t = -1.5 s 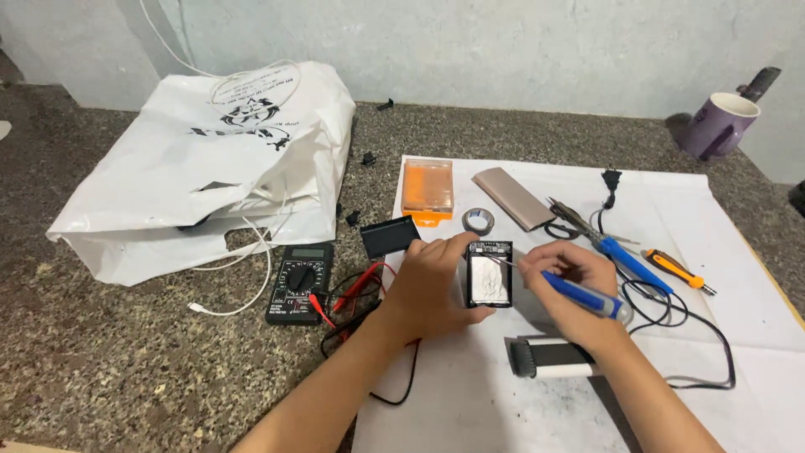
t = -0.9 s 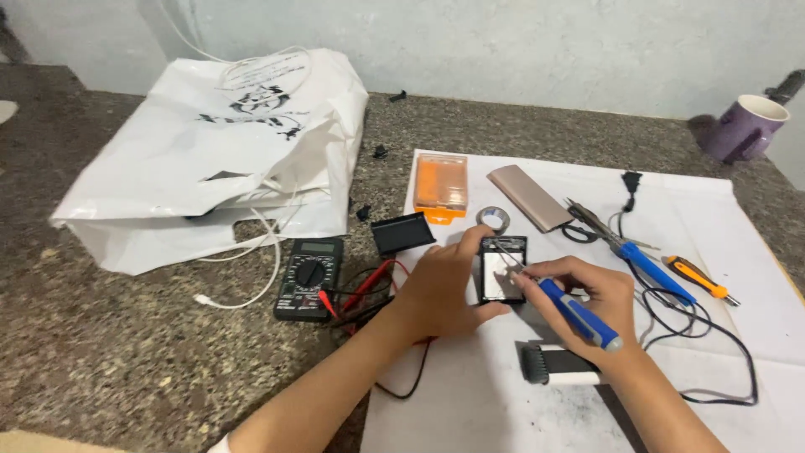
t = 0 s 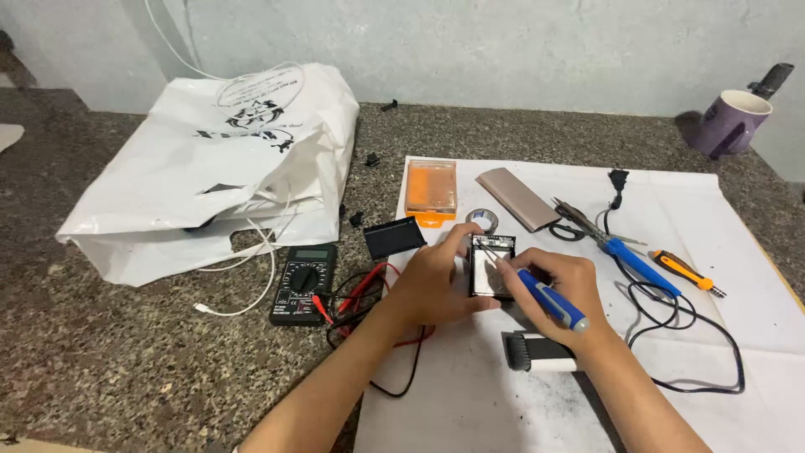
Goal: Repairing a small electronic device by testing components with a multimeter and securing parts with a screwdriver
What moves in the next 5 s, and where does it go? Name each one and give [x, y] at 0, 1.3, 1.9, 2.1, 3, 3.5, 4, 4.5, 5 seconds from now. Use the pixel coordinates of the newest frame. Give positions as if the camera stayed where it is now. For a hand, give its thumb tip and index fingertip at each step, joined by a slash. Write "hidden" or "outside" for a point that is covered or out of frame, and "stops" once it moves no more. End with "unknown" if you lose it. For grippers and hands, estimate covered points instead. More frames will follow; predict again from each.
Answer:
small opened black device with silver battery: [492, 267] [485, 252] [486, 251] [486, 250] [483, 250] [483, 251] [484, 250] [486, 249] [490, 257]
blue and grey screwdriver: [542, 293] [561, 291] [553, 279] [541, 276] [538, 271] [541, 272] [541, 271] [547, 271] [549, 279]
left hand: [498, 307]/[481, 231] [484, 284]/[476, 214] [485, 285]/[476, 211] [485, 285]/[476, 212] [481, 284]/[472, 215] [484, 284]/[474, 213] [486, 282]/[478, 209] [493, 279]/[478, 208] [509, 295]/[478, 218]
right hand: [504, 265]/[506, 279] [519, 255]/[531, 268] [522, 261]/[524, 256] [510, 262]/[517, 259] [512, 261]/[514, 251] [517, 262]/[519, 253] [515, 260]/[519, 254] [518, 256]/[520, 251] [523, 260]/[529, 262]

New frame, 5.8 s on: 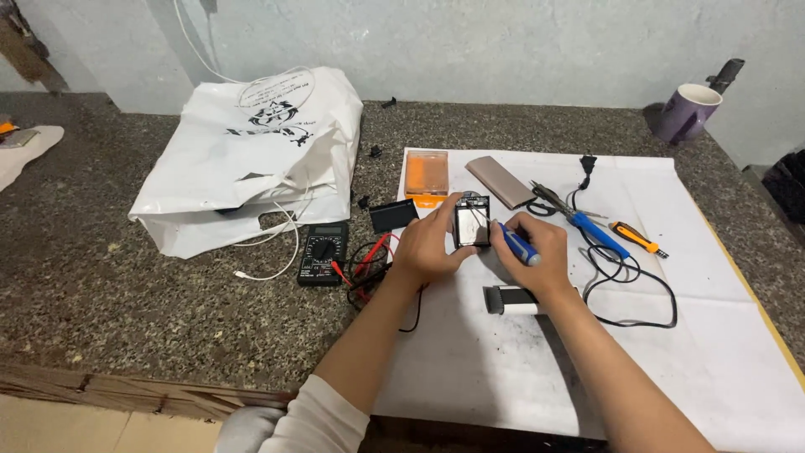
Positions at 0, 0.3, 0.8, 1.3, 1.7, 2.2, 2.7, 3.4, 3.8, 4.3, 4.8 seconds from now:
blue and grey screwdriver: [513, 240] [513, 242] [515, 242] [516, 244] [510, 241] [515, 238] [518, 234] [523, 234] [524, 234] [527, 233] [534, 232]
left hand: [472, 251]/[460, 191] [474, 253]/[458, 193] [474, 254]/[458, 194] [476, 252]/[457, 195] [473, 252]/[457, 193] [473, 250]/[459, 190] [469, 246]/[459, 192] [473, 247]/[456, 193] [473, 245]/[458, 193] [474, 246]/[459, 193] [458, 232]/[459, 195]
right hand: [493, 226]/[506, 238] [494, 228]/[508, 239] [496, 228]/[510, 244] [497, 227]/[510, 246] [495, 227]/[506, 248] [498, 224]/[509, 245] [502, 219]/[512, 242] [505, 218]/[515, 241] [505, 217]/[515, 242] [510, 213]/[520, 241] [516, 213]/[522, 238]

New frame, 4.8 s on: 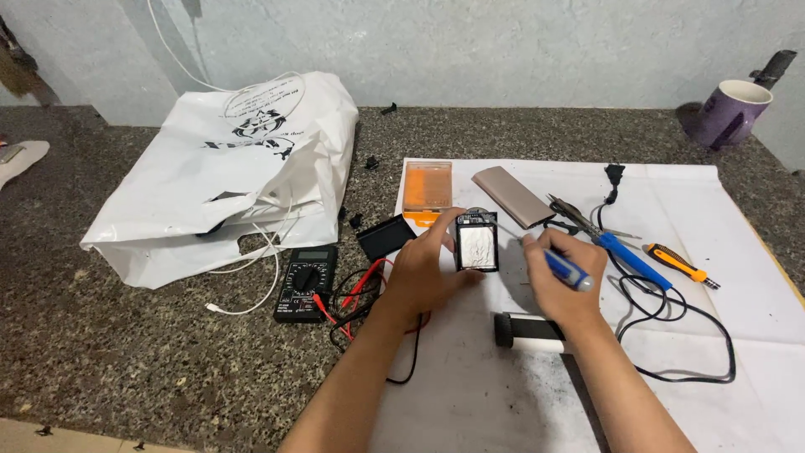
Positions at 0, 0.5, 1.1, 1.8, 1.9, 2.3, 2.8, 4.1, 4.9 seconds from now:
blue and grey screwdriver: [555, 262] [556, 243] [561, 248] stops
left hand: [460, 263]/[462, 215] [483, 279]/[464, 209] [478, 275]/[463, 210] [461, 270]/[467, 219] [478, 278]/[465, 211] [480, 278]/[464, 212] [466, 257]/[464, 218] [475, 272]/[462, 207] [477, 272]/[462, 205]
right hand: [532, 237]/[539, 268] [545, 212]/[530, 220] [541, 226]/[527, 236] [541, 231]/[524, 234] [541, 232]/[524, 235] [541, 231]/[526, 234] [536, 230]/[519, 233] [545, 230]/[528, 231] [540, 235]/[526, 231]

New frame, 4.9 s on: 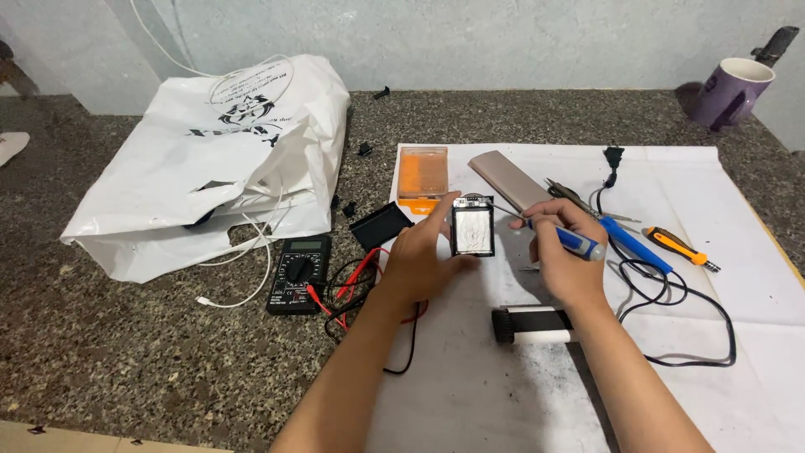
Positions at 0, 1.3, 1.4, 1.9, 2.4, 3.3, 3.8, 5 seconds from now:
left hand: [474, 260]/[458, 191] [472, 260]/[457, 193] [473, 260]/[457, 192] [472, 262]/[463, 193] [478, 267]/[464, 193] [475, 262]/[460, 193] [470, 274]/[459, 196] [473, 282]/[463, 197]

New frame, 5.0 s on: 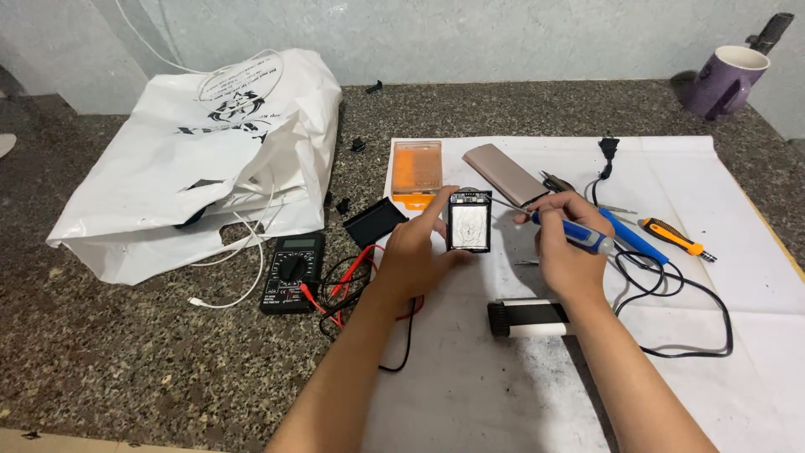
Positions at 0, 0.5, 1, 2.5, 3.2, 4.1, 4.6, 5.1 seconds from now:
left hand: [469, 277]/[457, 192] [473, 275]/[458, 192] [473, 268]/[458, 188] [471, 274]/[458, 191] [462, 279]/[462, 197] [472, 268]/[458, 190] [468, 255]/[455, 187] [469, 260]/[452, 186]

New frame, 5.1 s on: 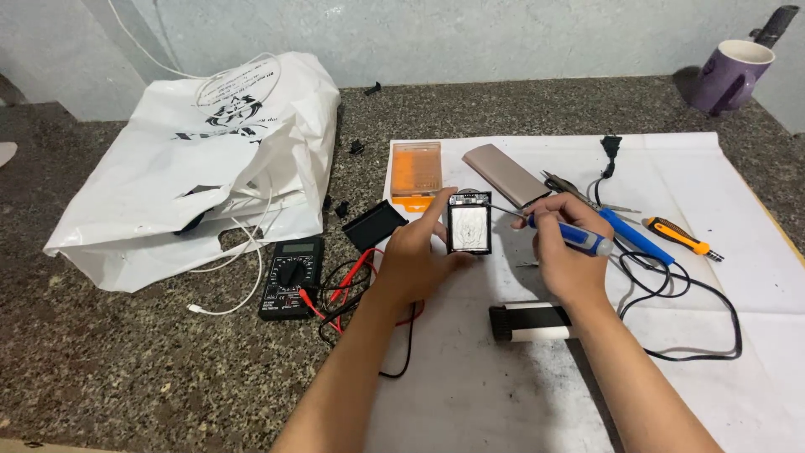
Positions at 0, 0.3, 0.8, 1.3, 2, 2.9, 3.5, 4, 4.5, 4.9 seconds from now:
right hand: [541, 211]/[524, 216] [542, 212]/[524, 219] [546, 211]/[529, 216] [557, 206]/[542, 212] [546, 209]/[531, 213] stops

